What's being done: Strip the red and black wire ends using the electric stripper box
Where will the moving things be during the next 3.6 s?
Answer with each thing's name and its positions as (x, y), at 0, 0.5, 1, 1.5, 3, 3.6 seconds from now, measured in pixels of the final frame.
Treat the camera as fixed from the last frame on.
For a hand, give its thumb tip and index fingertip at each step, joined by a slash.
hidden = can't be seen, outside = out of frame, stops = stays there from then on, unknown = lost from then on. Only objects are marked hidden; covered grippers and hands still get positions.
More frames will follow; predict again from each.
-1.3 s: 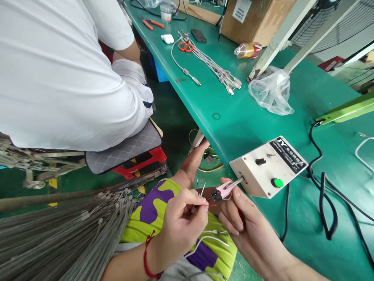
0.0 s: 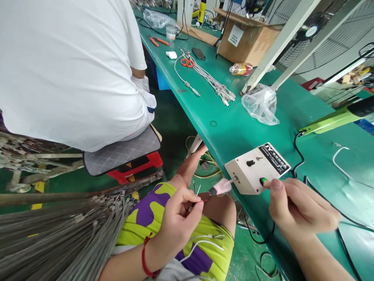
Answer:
grey cable with exposed colored wires: (195, 203) (203, 220) (202, 210) (195, 202) (198, 199) (194, 207)
left hand: (200, 201)/(197, 207) (204, 220)/(205, 227) (204, 211)/(203, 215) (204, 198)/(199, 203) (203, 198)/(200, 205) (200, 203)/(197, 211)

